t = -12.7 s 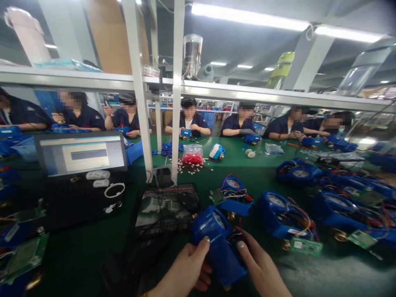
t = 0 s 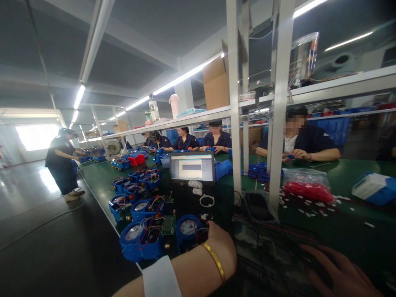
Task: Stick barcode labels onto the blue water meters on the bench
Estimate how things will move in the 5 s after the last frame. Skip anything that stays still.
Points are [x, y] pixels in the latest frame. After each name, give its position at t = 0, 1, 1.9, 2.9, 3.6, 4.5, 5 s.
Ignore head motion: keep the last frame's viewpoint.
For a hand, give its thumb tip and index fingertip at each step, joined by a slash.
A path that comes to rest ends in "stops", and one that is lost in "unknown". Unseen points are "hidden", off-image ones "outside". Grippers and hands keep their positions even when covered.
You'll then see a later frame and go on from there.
black computer mouse: [314, 266] [311, 258] [314, 258] [321, 262] stops
left hand: [228, 266]/[226, 249] [236, 264]/[232, 231] [241, 257]/[224, 243] [226, 259]/[225, 225] [243, 281]/[224, 226] [229, 255]/[225, 223] unknown
right hand: [311, 266]/[302, 248] [315, 265]/[300, 242] [316, 265]/[301, 240] [236, 250]/[241, 269] unknown

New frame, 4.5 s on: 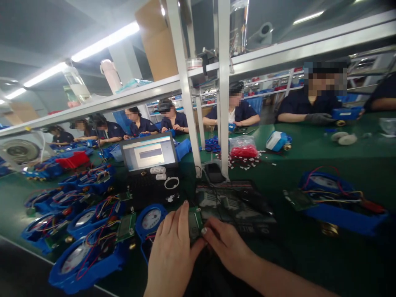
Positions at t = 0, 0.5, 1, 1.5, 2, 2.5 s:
blue water meter with wired circuit board: [156, 235] [159, 231] [161, 228] [157, 233] stops

